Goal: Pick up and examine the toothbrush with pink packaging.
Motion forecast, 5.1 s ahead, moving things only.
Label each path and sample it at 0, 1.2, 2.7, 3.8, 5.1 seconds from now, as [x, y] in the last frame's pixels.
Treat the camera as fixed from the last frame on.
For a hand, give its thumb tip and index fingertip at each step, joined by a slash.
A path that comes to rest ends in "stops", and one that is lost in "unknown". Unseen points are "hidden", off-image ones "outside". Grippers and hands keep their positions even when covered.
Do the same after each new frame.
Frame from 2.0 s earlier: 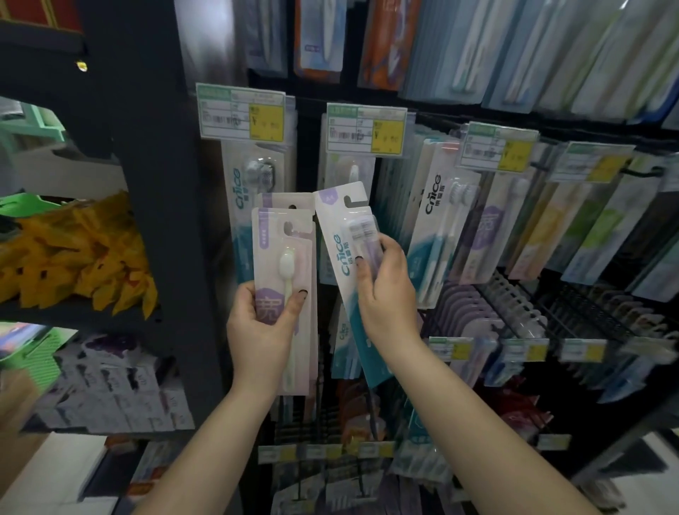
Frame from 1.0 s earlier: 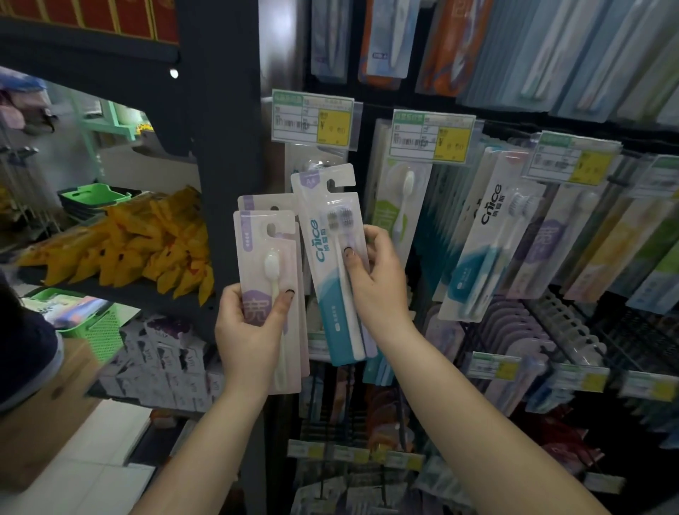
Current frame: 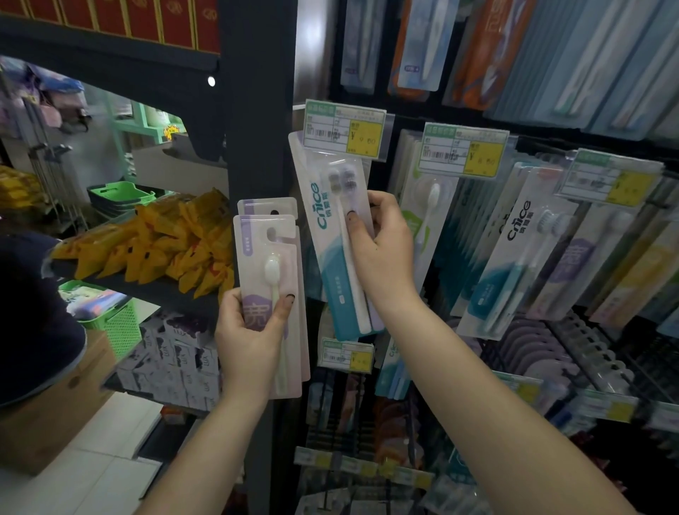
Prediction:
teal twin pack with white and lilac toothbrushes: [338, 236] [334, 227] [351, 231] [343, 226] [449, 271]
pink pack with green toothbrush: [271, 303] [281, 299] [296, 293] [275, 300] [313, 298]
pink pack with purple toothbrush: [302, 287] [311, 286] [327, 283] [306, 287] [345, 287]
left hand: [289, 295]/[265, 298] [299, 293]/[276, 296] [312, 286]/[292, 287] [294, 294]/[270, 293] [332, 300]/[310, 298]
right hand: [349, 207]/[353, 196] [345, 205]/[346, 192] [360, 205]/[371, 205] [353, 225]/[356, 230] [345, 277]/[348, 271]

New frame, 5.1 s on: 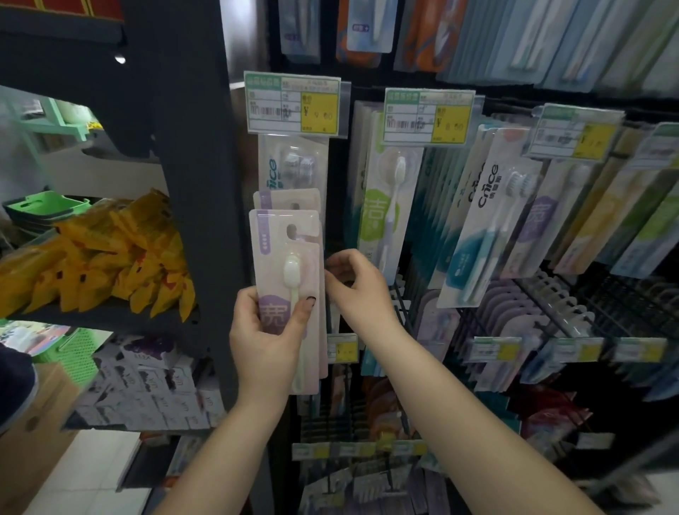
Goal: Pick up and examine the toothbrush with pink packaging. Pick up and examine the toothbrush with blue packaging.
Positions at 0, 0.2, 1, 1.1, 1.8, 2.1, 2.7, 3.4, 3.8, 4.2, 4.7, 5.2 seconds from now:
pink pack with green toothbrush: [287, 299] [321, 300] [533, 283] [542, 281] [535, 290] [528, 283] [524, 274] [494, 294] [499, 291] [515, 293] [522, 289] [520, 296]
pink pack with purple toothbrush: [321, 281] [361, 279] outside outside outside outside outside outside outside outside outside outside
left hand: [309, 297]/[285, 300] [339, 299]/[316, 298] [558, 286]/[529, 283] [567, 280]/[537, 281] [558, 286]/[526, 289] [550, 282]/[522, 278] [529, 271]/[526, 275] [487, 285]/[501, 300] [493, 284]/[505, 297] [513, 287]/[521, 299] [519, 281]/[534, 291] [517, 291]/[528, 299]
right hand: [319, 269]/[322, 262] [353, 265]/[348, 259] [542, 279]/[530, 282] [552, 279]/[548, 283] [612, 278]/[602, 290] [628, 276]/[617, 290] [637, 276]/[614, 294] [628, 279]/[614, 293] [626, 272]/[610, 289] [608, 256]/[589, 281] [604, 216]/[613, 249] [612, 215]/[590, 247]

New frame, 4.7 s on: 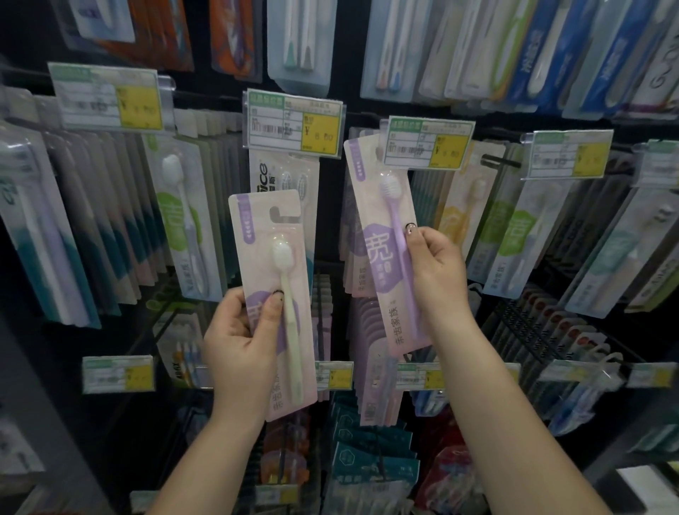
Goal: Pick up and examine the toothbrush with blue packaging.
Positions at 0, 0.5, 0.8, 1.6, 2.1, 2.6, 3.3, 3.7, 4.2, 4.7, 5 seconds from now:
pink pack with green toothbrush: [276, 299] [271, 310] [270, 313] [312, 283] [339, 271] [354, 271] [367, 243] [374, 234] [381, 235] [389, 237] [387, 234]
pink pack with purple toothbrush: [390, 244] [397, 246] [402, 246] [376, 238] [386, 237] [405, 228] [405, 228] [405, 228] hidden hidden hidden
left hand: [281, 291]/[284, 301] [275, 302]/[279, 310] [275, 305]/[276, 311] [310, 265]/[314, 272] [319, 246]/[335, 258] [329, 245]/[347, 255] [341, 220]/[360, 229] [349, 208]/[367, 221] [359, 211]/[378, 218] [367, 217]/[381, 225] [362, 229]/[372, 235]
right hand: [409, 224]/[412, 258] [416, 222]/[409, 259] [421, 224]/[410, 255] [390, 234]/[379, 251] [385, 233]/[387, 259] [402, 244]/[408, 246] [387, 266]/[383, 272] [388, 260]/[379, 270] [392, 263]/[382, 275] [398, 261]/[390, 270] [397, 261]/[390, 267]

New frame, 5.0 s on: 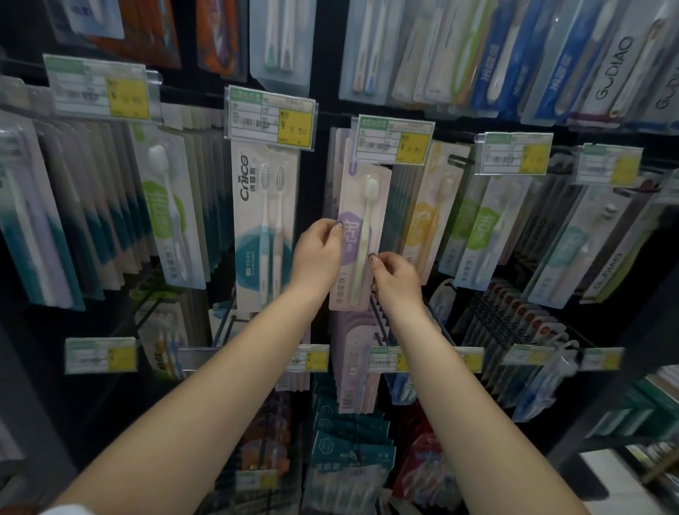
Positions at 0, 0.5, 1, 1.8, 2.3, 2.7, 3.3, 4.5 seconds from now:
white and blue Cnice twin toothbrush pack: [263, 221] [263, 221] [263, 221] [256, 217] [272, 227] [278, 227] [281, 227] [296, 225]
white and blue Cnice twin toothbrush pack: hidden hidden hidden hidden [245, 223] [250, 221] [253, 222] [256, 214]
left hand: [338, 220]/[348, 227] [330, 266]/[316, 241] [245, 260]/[242, 240] [252, 262]/[244, 243] [247, 264]/[257, 264] [248, 265]/[232, 245] [246, 253]/[243, 251] [300, 265]/[299, 266]
right hand: [372, 252]/[365, 258] [371, 262]/[386, 254] [287, 251]/[304, 226] [273, 254]/[273, 242] [296, 253]/[297, 240] [307, 250]/[303, 232] [312, 246]/[317, 224] [334, 239]/[334, 220]

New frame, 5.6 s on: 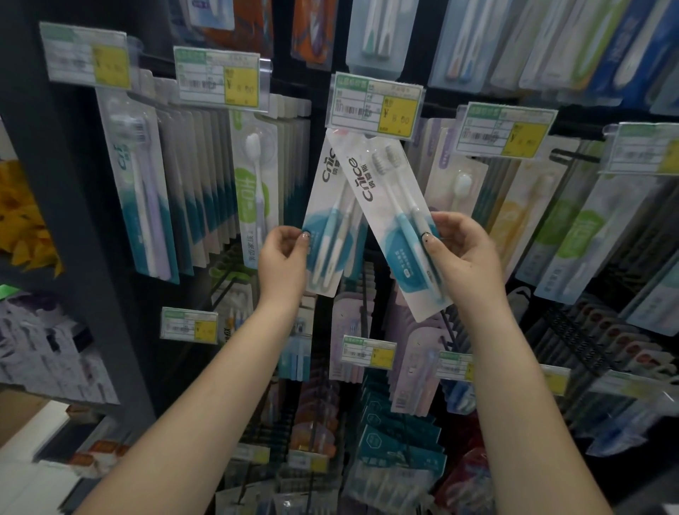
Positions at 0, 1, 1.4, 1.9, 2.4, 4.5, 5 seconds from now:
white and blue Cnice twin toothbrush pack: [395, 221] [353, 221] [320, 239] [305, 244] [319, 249] [367, 233] [346, 227]
white and blue Cnice twin toothbrush pack: [330, 210] [332, 249] [346, 192] [342, 195] [338, 197] hidden hidden
left hand: [304, 230]/[304, 230] [315, 237]/[316, 239] [312, 236]/[322, 242] unknown
right hand: [423, 231]/[424, 215] [382, 239]/[383, 219] [357, 263]/[361, 239] [348, 274]/[351, 247] [355, 275]/[358, 252] [409, 260]/[410, 245] [384, 246]/[387, 230]

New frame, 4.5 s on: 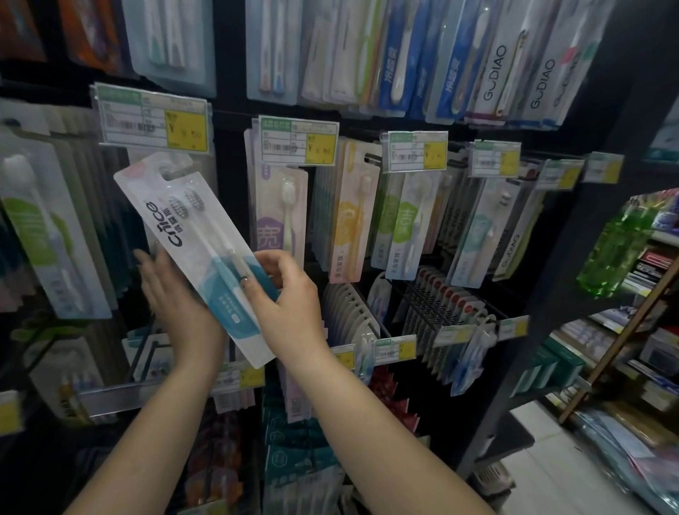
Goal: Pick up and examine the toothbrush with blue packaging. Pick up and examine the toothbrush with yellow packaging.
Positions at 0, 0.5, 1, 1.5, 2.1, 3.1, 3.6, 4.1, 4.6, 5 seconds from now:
white and blue Cnice twin toothbrush pack: [204, 253] [178, 250] [196, 240] [201, 238] [162, 239] stops
right hand: [245, 274]/[246, 258] [216, 265]/[218, 247] [222, 253]/[225, 241] [227, 262]/[231, 253] [241, 276]/[247, 250] [461, 244]/[503, 244] [449, 239]/[487, 244] [454, 229]/[489, 231] [452, 219]/[487, 222] [460, 214]/[490, 215]

